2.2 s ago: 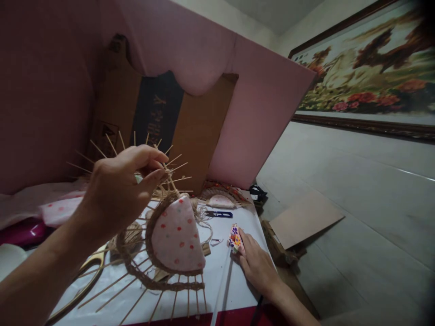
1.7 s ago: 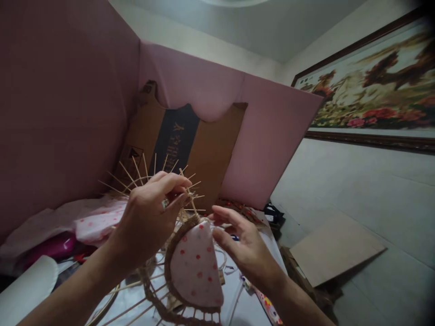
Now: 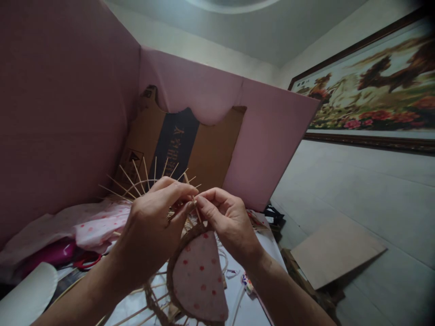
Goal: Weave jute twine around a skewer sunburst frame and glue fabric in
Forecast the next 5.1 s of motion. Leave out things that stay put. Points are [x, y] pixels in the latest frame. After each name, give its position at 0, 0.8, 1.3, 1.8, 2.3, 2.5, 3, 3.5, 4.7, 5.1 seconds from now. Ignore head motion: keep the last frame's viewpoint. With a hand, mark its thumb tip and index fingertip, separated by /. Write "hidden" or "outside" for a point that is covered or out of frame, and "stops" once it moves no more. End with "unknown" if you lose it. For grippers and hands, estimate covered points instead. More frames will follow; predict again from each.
skewer sunburst frame with pink dotted fabric: [188, 274] [188, 275] [187, 274] [187, 274] [186, 274] [186, 274] [185, 274] [187, 276] [235, 233] [247, 229]
right hand: [198, 197]/[194, 205] [195, 199]/[195, 207] [197, 199]/[195, 207] [204, 194]/[197, 205] [200, 197]/[200, 206] [208, 192]/[208, 199] [192, 200]/[192, 206] [200, 225]/[196, 216] [255, 219]/[251, 217] [267, 214]/[267, 212]

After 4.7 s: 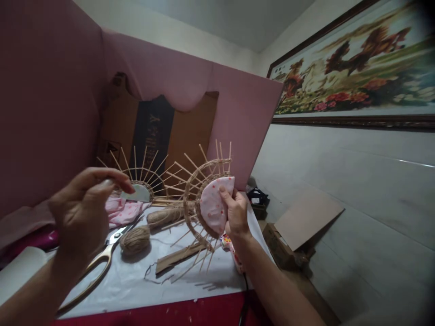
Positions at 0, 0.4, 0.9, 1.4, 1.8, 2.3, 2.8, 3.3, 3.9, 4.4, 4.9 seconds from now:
skewer sunburst frame with pink dotted fabric: [207, 201] [218, 199] [216, 193] [200, 204] [197, 206] [197, 208] [192, 213] [204, 197] [163, 202] [154, 203] [154, 198]
right hand: [221, 187]/[221, 187] [232, 182]/[234, 182] [229, 185]/[232, 185] [215, 196]/[218, 195] [213, 197]/[216, 198] [211, 197]/[214, 197] [207, 200]/[210, 200] [213, 199]/[218, 197] [181, 231]/[187, 223] [181, 228]/[181, 229] [186, 226]/[188, 233]

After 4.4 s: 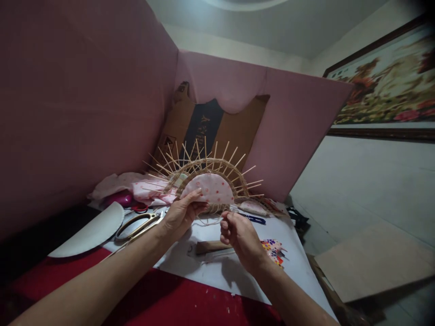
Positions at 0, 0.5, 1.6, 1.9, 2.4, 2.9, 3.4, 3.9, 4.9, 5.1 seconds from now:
skewer sunburst frame with pink dotted fabric: [207, 183] [207, 179] [201, 173] [196, 178] [196, 188] [200, 188] [194, 190] stops
left hand: [203, 192]/[202, 192] [200, 190]/[200, 190] [192, 184]/[192, 180] [188, 186]/[188, 182] [193, 197]/[192, 191] [195, 196]/[196, 189] [236, 221]/[236, 211] [224, 224]/[226, 231] [219, 225]/[223, 228] [220, 222]/[221, 227]
right hand: [225, 214]/[224, 216] [230, 214]/[231, 221] [244, 200]/[241, 211] [237, 206]/[237, 211] [235, 206]/[233, 213] [234, 204]/[234, 214] [235, 209]/[229, 225] [227, 220]/[225, 238] [220, 229]/[219, 243] [221, 227]/[218, 242]

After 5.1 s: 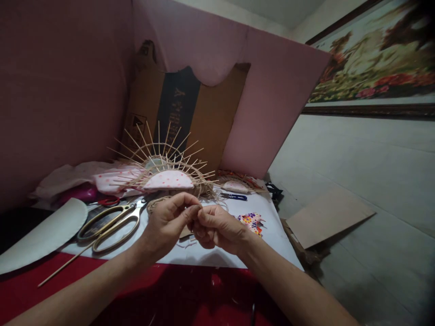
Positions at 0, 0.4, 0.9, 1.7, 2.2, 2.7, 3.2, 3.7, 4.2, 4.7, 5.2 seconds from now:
left hand: [198, 207]/[199, 212] [195, 208]/[198, 209] [183, 190]/[181, 207] [188, 199]/[191, 205] [202, 202]/[200, 199] [199, 199]/[198, 215] [201, 203]/[198, 215] [202, 204]/[200, 217] [192, 213]/[189, 224] [194, 197]/[187, 219] [204, 207]/[201, 205]
right hand: [198, 212]/[198, 228] [198, 205]/[204, 220] [214, 188]/[203, 197] [220, 187]/[205, 196] [222, 186]/[208, 193] [202, 202]/[207, 195] [202, 202]/[207, 196] [203, 201]/[208, 195] [201, 204]/[208, 201] [208, 200]/[213, 195] [204, 204]/[208, 196]

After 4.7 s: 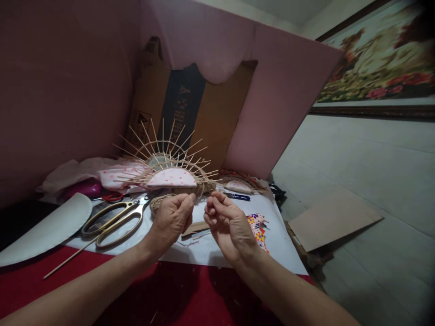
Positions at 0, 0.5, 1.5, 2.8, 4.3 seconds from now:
left hand: [198, 195]/[191, 217] [208, 205]/[205, 203] [207, 212]/[201, 210] [208, 209]/[203, 206] [210, 208]/[206, 209]
right hand: [213, 199]/[217, 194] [208, 203]/[212, 194] [202, 209]/[207, 200] [206, 203]/[211, 197] [210, 199]/[214, 195]

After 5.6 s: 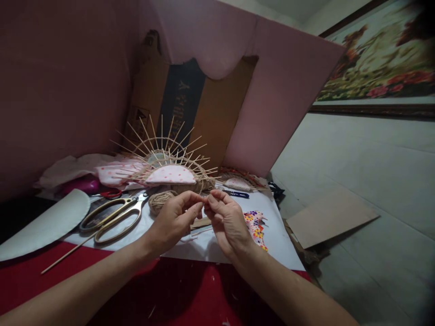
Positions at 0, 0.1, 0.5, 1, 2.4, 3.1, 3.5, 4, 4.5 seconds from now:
left hand: [205, 204]/[206, 205] [206, 205]/[207, 207] [201, 206]/[197, 217] [189, 202]/[186, 212] [198, 206]/[193, 217] [195, 201]/[193, 205] [196, 200]/[197, 208] [203, 198]/[196, 217] [202, 200]/[195, 219]
right hand: [209, 196]/[215, 193] [209, 196]/[215, 193] [205, 197]/[211, 195] [200, 204]/[202, 203] [202, 202]/[206, 201] [209, 198]/[212, 192] [205, 197]/[206, 197] [203, 200]/[200, 202] [203, 203]/[200, 204]

